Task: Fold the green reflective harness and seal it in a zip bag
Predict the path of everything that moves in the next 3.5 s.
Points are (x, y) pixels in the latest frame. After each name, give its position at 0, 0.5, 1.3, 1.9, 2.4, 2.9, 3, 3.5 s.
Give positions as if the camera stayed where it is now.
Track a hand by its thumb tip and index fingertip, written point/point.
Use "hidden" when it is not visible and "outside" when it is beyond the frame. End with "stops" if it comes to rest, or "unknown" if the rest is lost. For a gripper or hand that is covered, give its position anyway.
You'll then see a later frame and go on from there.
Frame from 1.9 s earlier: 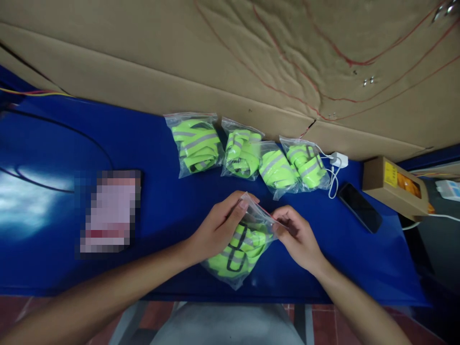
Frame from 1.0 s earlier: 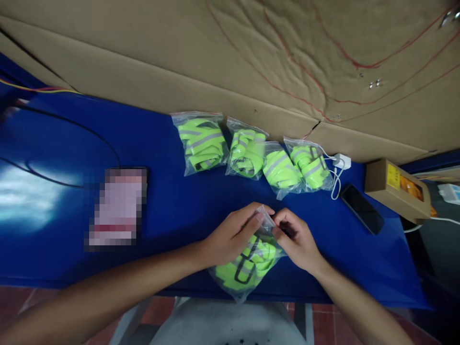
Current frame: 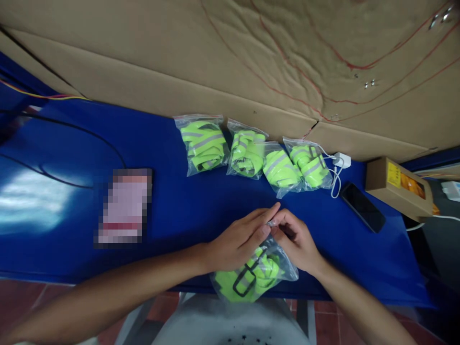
clear zip bag: (255, 268) (272, 247) (282, 155) (278, 144) stops
green reflective harness: (250, 274) (270, 249) (280, 159) (277, 145) stops
clear zip bag: (203, 144) (203, 144) (203, 144) (199, 140) (250, 217) (249, 224) stops
green reflective harness: (204, 146) (204, 146) (204, 146) (201, 145) (252, 217) (249, 225) stops
left hand: (269, 231)/(284, 205) (270, 262)/(273, 200) (264, 160)/(265, 135) (197, 167)/(206, 158) (241, 247)/(249, 248) (286, 244)/(272, 246) (286, 242)/(275, 245) (282, 237)/(272, 236)
right hand: (270, 227)/(273, 231) (294, 211)/(292, 215) (321, 205)/(307, 195) (280, 229)/(269, 221) (276, 235)/(272, 221) (280, 249)/(281, 244) (281, 244)/(280, 241) (286, 218)/(277, 220)

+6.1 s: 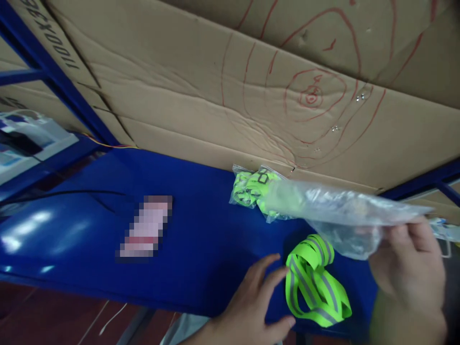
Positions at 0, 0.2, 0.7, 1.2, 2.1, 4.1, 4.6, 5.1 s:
clear zip bag: (345, 216) (294, 224) (255, 225) (226, 203) (185, 172) stops
green reflective harness: (316, 283) (316, 283) (316, 283) (323, 274) (332, 261) stops
clear zip bag: (244, 188) (244, 188) (244, 188) (244, 188) (233, 243) hidden hidden (297, 238)
green reflective harness: (244, 189) (244, 189) (244, 189) (244, 189) (230, 242) hidden hidden (305, 271)
left hand: (287, 322)/(288, 274) (295, 339)/(304, 322) (226, 211)/(217, 203) unknown
right hand: (399, 221)/(395, 218) (333, 219)/(330, 215) (293, 229)/(286, 218) unknown

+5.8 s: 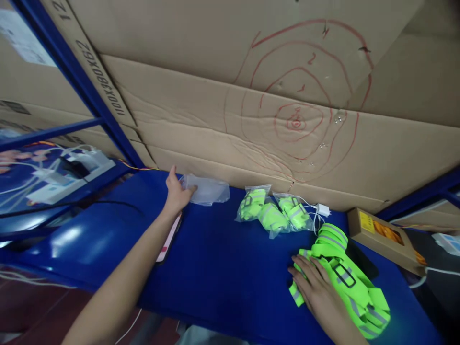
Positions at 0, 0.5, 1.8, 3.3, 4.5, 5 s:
clear zip bag: (252, 203) (259, 200) (245, 263) (256, 238) (300, 227) hidden
green reflective harness: (252, 204) (259, 202) (245, 264) (258, 236) (292, 238) (294, 260)
left hand: (199, 187)/(178, 167) (258, 217)/(260, 196) (208, 252)/(208, 238) (260, 261)/(256, 271) (257, 266)/(264, 265) (259, 272)/(266, 273)
right hand: (301, 279)/(289, 269) (287, 255)/(278, 236) (270, 244)/(263, 240) (267, 264)/(267, 267) (322, 230)/(329, 230) unknown

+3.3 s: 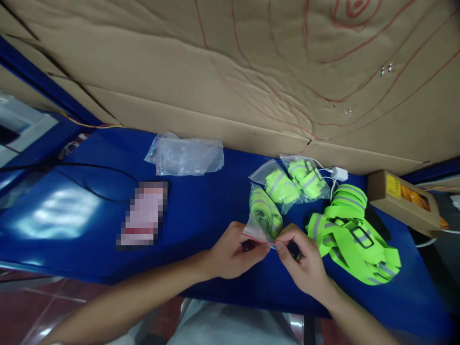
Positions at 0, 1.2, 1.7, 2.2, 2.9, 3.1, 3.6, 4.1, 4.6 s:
clear zip bag: (263, 217) (340, 215) hidden hidden (217, 172) (214, 168) (201, 158) (196, 157) (190, 153)
green reflective harness: (264, 213) (316, 222) (311, 241) (307, 255) stops
bagged green reflective harness: (279, 186) (279, 186) (279, 186) (279, 186) (279, 186) (275, 183) (274, 184) (274, 184) (259, 199)
left hand: (270, 247)/(264, 256) (263, 243)/(271, 241) (266, 249)/(274, 250) (268, 255)/(274, 260) (226, 197)/(237, 181) (205, 182)/(226, 175) (207, 163)/(212, 155) (215, 151)/(207, 141) (247, 178)/(248, 184)
right hand: (276, 244)/(277, 250) (365, 215)/(379, 215) unknown

